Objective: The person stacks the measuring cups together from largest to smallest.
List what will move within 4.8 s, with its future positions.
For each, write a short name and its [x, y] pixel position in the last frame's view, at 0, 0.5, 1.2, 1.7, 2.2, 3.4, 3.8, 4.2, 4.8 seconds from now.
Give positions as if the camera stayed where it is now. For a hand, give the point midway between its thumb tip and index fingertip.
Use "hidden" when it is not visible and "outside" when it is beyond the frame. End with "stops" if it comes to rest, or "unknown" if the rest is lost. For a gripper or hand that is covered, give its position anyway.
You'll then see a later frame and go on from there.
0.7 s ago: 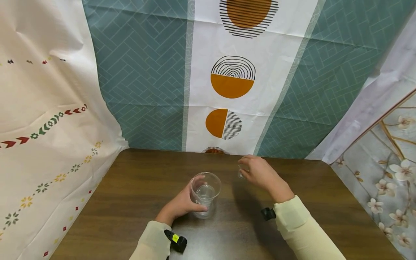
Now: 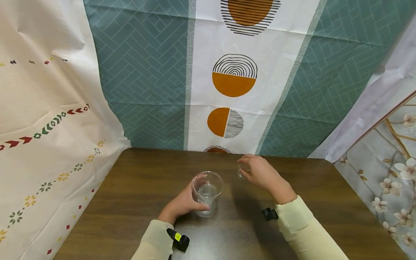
small clear measuring cup: [242, 171] [240, 172] [238, 171] [236, 172] [233, 172] [223, 173] [218, 173] [214, 176] [211, 179]
right hand: [237, 168] [236, 168] [232, 168] [230, 168] [227, 169] [216, 169] [211, 171] [208, 172] [205, 175]

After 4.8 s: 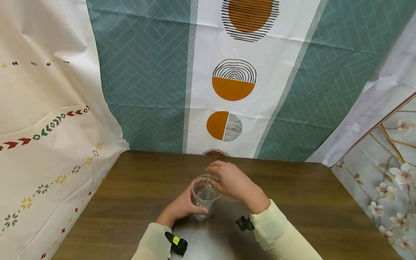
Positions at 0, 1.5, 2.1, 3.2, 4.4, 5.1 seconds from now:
small clear measuring cup: [211, 182] [207, 187] [206, 189] [205, 191] [204, 193] [203, 194]
right hand: [205, 178] [201, 185] [199, 187] [199, 190] [199, 194] [198, 196]

